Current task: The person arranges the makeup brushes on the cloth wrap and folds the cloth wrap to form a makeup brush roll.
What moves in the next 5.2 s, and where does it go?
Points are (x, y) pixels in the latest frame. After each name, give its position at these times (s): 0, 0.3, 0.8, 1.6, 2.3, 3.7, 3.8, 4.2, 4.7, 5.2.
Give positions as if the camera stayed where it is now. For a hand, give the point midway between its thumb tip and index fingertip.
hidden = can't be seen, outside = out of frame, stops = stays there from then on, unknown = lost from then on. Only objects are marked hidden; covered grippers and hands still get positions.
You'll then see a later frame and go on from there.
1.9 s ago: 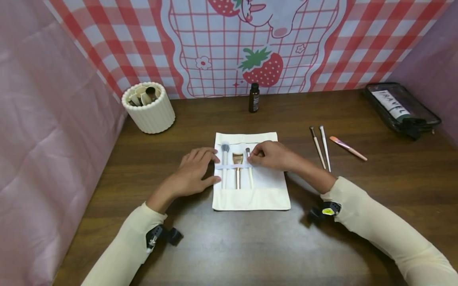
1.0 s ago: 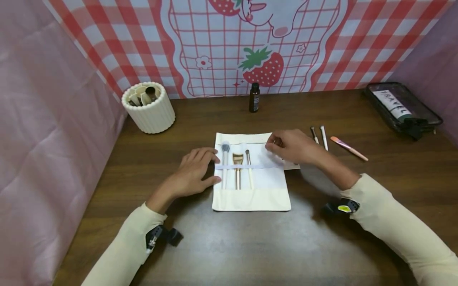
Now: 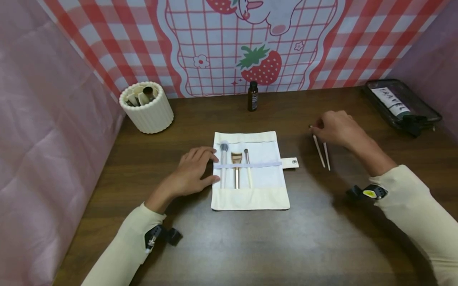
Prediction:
beige brush with dark tip: (318, 147) (319, 147) (315, 146) (302, 131) (283, 130) (261, 137) (260, 138) (258, 142) (257, 152) (258, 162)
right hand: (312, 131) (314, 135) (311, 137) (298, 118) (280, 116) (260, 122) (260, 124) (257, 128) (254, 134) (255, 146)

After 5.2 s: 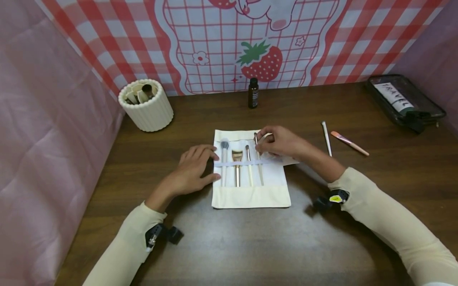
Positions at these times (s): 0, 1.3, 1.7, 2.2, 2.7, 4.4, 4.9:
thin white brush with pale tip: (328, 144) (328, 144) (328, 144) (331, 147) (330, 130) (286, 120) (273, 128)
right hand: (256, 144) (269, 142) (314, 129) (329, 138) (324, 122) (285, 110) (274, 118)

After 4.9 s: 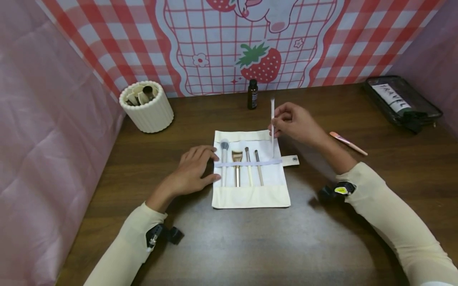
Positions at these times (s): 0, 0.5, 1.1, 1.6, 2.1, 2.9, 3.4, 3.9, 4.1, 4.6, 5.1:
thin white brush with pale tip: (273, 129) (268, 136) (266, 147) (269, 157) (267, 163) stops
pink brush with orange bristles: (348, 144) (348, 144) (348, 144) (348, 144) (348, 144) (348, 144) (348, 144) (343, 136) (344, 135) (342, 127) (337, 128)
right hand: (273, 119) (268, 127) (266, 140) (267, 148) (270, 156) (313, 127) (339, 132) (343, 139) (343, 138) (337, 127) (328, 116)

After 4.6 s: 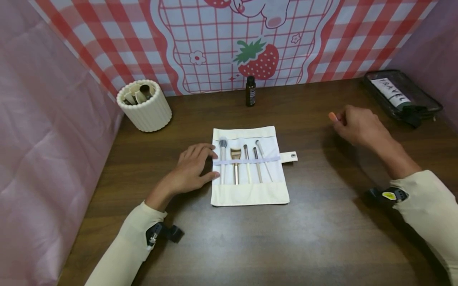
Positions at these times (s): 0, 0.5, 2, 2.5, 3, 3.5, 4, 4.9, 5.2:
pink brush with orange bristles: (337, 122) (331, 123) (291, 125) (282, 130) (274, 137) (274, 147) (275, 157) (275, 162) (275, 162)
right hand: (336, 123) (326, 112) (291, 114) (282, 118) (274, 126) (274, 135) (274, 146) (280, 140) (279, 139)

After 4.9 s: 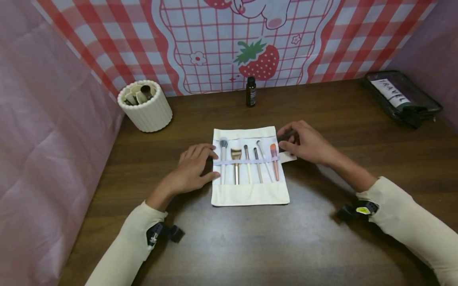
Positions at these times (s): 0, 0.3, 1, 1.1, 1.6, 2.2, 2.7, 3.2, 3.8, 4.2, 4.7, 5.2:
white cloth brush wrap: (249, 167) (249, 167) (249, 167) (249, 167) (249, 168) (253, 162) (258, 157) (259, 153) (257, 155) stops
beige brush with dark tip: (258, 165) (258, 165) (258, 165) (258, 165) (256, 162) (260, 157) (263, 149) (264, 145) (260, 144) stops
thin white brush with pale tip: (266, 161) (266, 161) (266, 161) (266, 161) (264, 162) (267, 152) (266, 143) (262, 138) (256, 139) (253, 140) stops
pink brush with orange bristles: (276, 162) (276, 162) (276, 162) (276, 162) (275, 162) (277, 152) (274, 138) (268, 131) (257, 130) (253, 131) stops
small cream brush with brown tip: (248, 164) (248, 164) (248, 164) (248, 164) (248, 164) (253, 159) (258, 154) stops
wide gold brush: (236, 164) (236, 164) (236, 164) (236, 164) (236, 164) (242, 162) (250, 160) (257, 159) stops
white brush with fluffy gray head: (223, 161) (223, 161) (223, 161) (223, 161) (224, 162) (229, 163) (236, 165) (247, 168) (254, 173) stops
left hand: (218, 167) (218, 166) (216, 142) (217, 140) (217, 137) (213, 142) (211, 150) (214, 163) (217, 178) (220, 184) (224, 180) (225, 180)
right hand: (280, 140) (279, 139) (240, 183) (234, 190) (228, 200) (247, 197) (269, 187) (281, 175) (287, 172) (289, 171) stops

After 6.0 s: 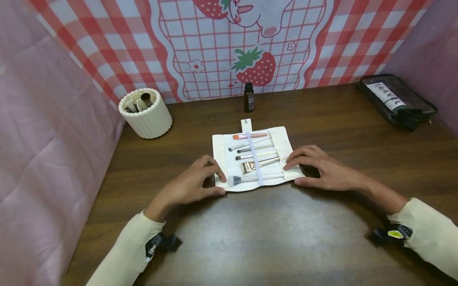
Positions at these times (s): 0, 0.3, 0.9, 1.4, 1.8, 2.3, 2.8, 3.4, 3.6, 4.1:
left hand: (224, 187) (222, 181) (221, 173) (220, 172) (222, 172) (226, 179) (225, 177) (222, 171) (222, 169) (222, 164)
right hand: (291, 176) (292, 172) (290, 162) (291, 164) (289, 169) (289, 170) (289, 168) (288, 161) (288, 157) (288, 153)

